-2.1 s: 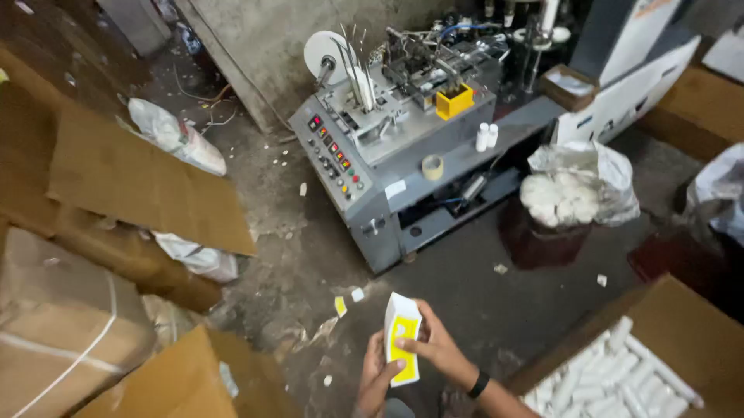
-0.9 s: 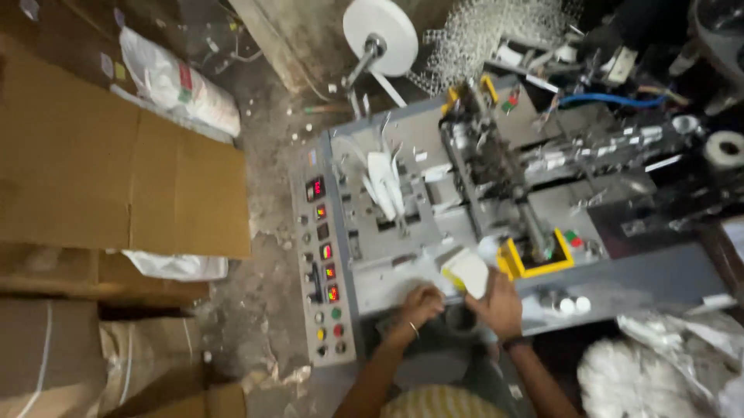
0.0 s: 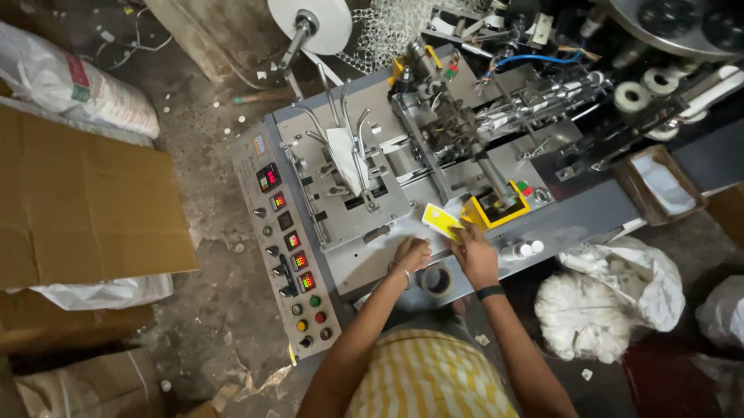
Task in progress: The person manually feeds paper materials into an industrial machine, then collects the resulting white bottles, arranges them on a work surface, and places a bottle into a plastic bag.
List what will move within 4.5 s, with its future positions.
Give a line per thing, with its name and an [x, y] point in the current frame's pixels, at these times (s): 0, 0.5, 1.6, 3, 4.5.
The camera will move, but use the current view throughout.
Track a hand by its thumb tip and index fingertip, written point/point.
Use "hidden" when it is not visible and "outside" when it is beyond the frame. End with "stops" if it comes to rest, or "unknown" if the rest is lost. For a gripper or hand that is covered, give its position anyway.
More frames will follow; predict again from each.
small stack of yellow and white paper cup blanks: hidden [392, 245] [390, 262] [385, 261] [389, 254]
left hand: [430, 241]/[428, 246] [367, 211]/[386, 225] [382, 274]/[388, 256] [384, 264]/[380, 255] [369, 219]/[382, 241]
right hand: [451, 242]/[456, 227] [399, 282]/[392, 247] [451, 242]/[455, 225] [402, 266]/[394, 244] [382, 271]/[396, 245]

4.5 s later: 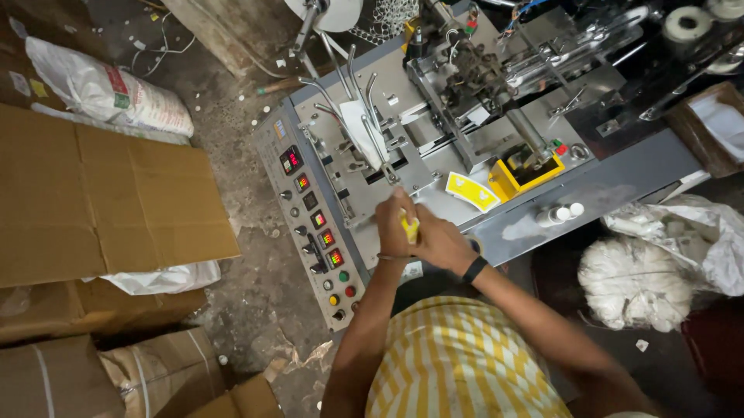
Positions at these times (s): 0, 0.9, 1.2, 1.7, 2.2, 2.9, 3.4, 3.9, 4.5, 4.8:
small stack of yellow and white paper cup blanks: [409, 226] [415, 235] [415, 234] [407, 229] [395, 236] [418, 236] [410, 238] [405, 236] [414, 232] [420, 223]
left hand: [386, 192]/[401, 213] [405, 251]/[407, 231] [416, 244]/[410, 219] [378, 197]/[400, 218] [349, 216]/[375, 222] [420, 239]/[415, 216] [385, 203]/[411, 227] [374, 216]/[389, 221] [404, 250]/[406, 219] [413, 204]/[419, 191]
right hand: [404, 244]/[417, 217] [476, 204]/[476, 191] [476, 206]/[481, 186] [408, 255]/[412, 212] [412, 246]/[407, 221] [470, 210]/[472, 185] [406, 265]/[416, 237] [418, 243]/[413, 219] [476, 209]/[481, 191] [426, 248]/[423, 217]

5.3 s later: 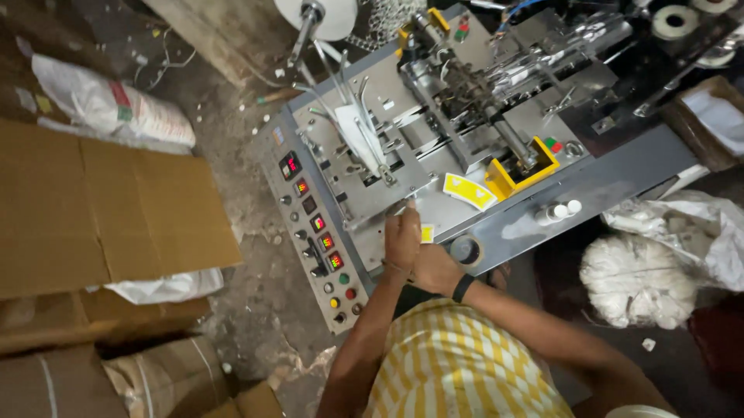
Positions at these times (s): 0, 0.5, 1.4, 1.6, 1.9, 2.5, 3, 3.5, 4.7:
small stack of yellow and white paper cup blanks: [423, 235] [406, 241] [406, 232] stops
single yellow and white paper cup blank: hidden hidden hidden hidden hidden [457, 229] [408, 279] stops
left hand: [407, 212]/[414, 234] [401, 250]/[399, 243] [448, 207]/[451, 210] [444, 200]/[446, 199] [446, 202]/[445, 202] [456, 243]/[456, 241] [414, 289]/[411, 291] [413, 211]/[411, 196] [397, 251]/[397, 235]
right hand: [403, 276]/[407, 262] [428, 249]/[416, 227] [465, 209]/[472, 187] [468, 207]/[476, 188] [470, 207]/[475, 187] [469, 211]/[477, 190] [471, 212]/[476, 195] [427, 237]/[423, 202] [452, 213]/[449, 192]

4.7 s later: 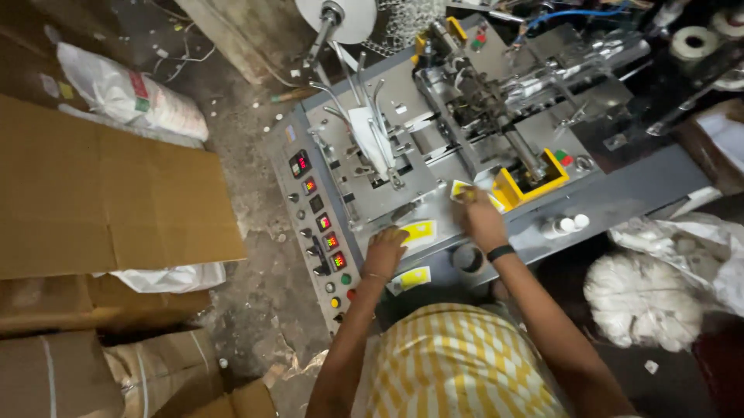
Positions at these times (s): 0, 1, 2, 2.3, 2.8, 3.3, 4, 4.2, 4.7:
stack of yellow and white paper cup blanks: [472, 194] [482, 199] [475, 197] [487, 199] [487, 199] [487, 199] [474, 194] [480, 196] [480, 196]
small stack of yellow and white paper cup blanks: [415, 232] [405, 230] [417, 232] [427, 231] [423, 228] [397, 224] [420, 229] [429, 228] [429, 228]
left hand: [407, 250]/[407, 234] [372, 196]/[398, 218] [406, 250]/[405, 235] [424, 232]/[418, 210] [395, 195]/[422, 220] [363, 205]/[388, 215] [414, 247]/[413, 223] [424, 221]/[420, 201] [398, 201]/[416, 231]
right hand: [465, 215]/[462, 194] [407, 256]/[417, 223] [481, 216]/[482, 197] [463, 225]/[466, 198] [411, 257]/[426, 220] [408, 252]/[409, 223] [479, 214]/[484, 194] [447, 231]/[449, 201] [408, 271]/[418, 250]

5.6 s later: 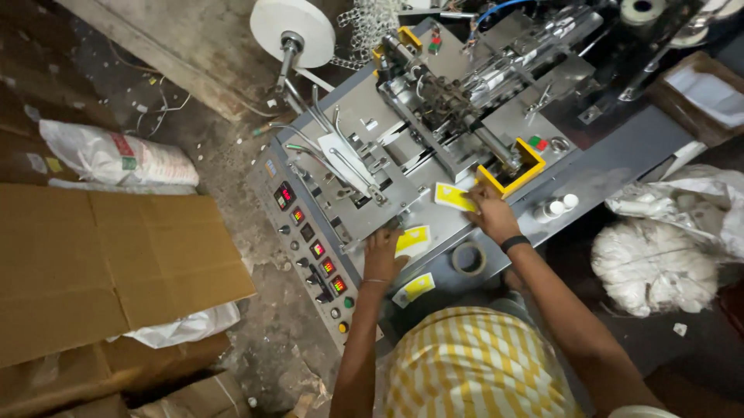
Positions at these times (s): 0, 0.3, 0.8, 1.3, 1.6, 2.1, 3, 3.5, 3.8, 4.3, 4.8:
left hand: [407, 259]/[403, 234] [402, 226]/[402, 213] [405, 239]/[406, 234] [392, 243]/[392, 235] [403, 260]/[403, 235] [381, 223]/[392, 218] [399, 247]/[396, 237] [406, 256]/[400, 231] [385, 227]/[397, 222] [403, 235]/[410, 252] [405, 259]/[405, 242]
right hand: [467, 214]/[468, 194] [423, 252]/[414, 222] [405, 290]/[415, 269] [423, 245]/[414, 222] [467, 215]/[469, 197] [409, 271]/[395, 237] [425, 241]/[419, 224] [462, 217]/[462, 197] [410, 273]/[399, 240] [406, 296]/[417, 286] [434, 238]/[429, 214]

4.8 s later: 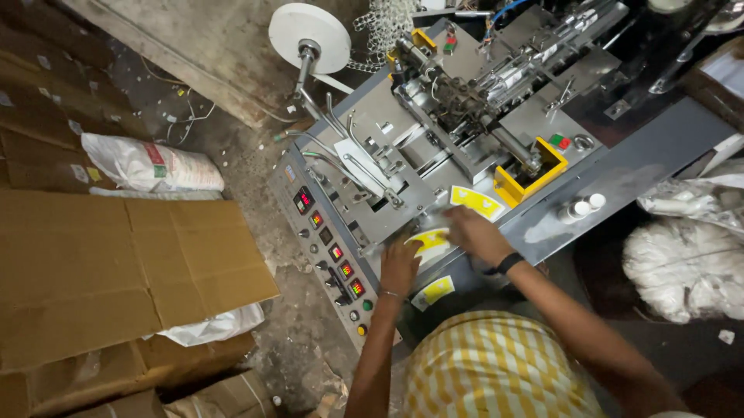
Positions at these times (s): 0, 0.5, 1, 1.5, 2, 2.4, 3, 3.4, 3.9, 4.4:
stack of yellow and white paper cup blanks: [477, 203] [470, 198] [475, 201] [475, 201] [470, 204] [474, 202] [474, 202] [474, 202] [461, 233] [413, 257]
small stack of yellow and white paper cup blanks: [428, 243] [425, 242] [433, 234] [400, 247] [423, 239] [423, 244] [428, 235] [423, 241] [429, 241] [441, 235]
left hand: [421, 262]/[420, 245] [423, 257]/[411, 224] [389, 233]/[412, 245] [382, 235]/[397, 229] [418, 255]/[414, 234] [412, 229]/[415, 220] [406, 235]/[402, 235] [416, 257]/[412, 243] [431, 250]/[422, 233] [372, 234]/[406, 246]
right hand: [449, 241]/[444, 216] [476, 221]/[477, 199] [421, 284]/[426, 240] [418, 266]/[415, 240] [481, 218]/[484, 201] [435, 271]/[425, 236] [414, 288]/[421, 272] [453, 225]/[455, 205] [473, 243]/[464, 226] [421, 285]/[419, 246]

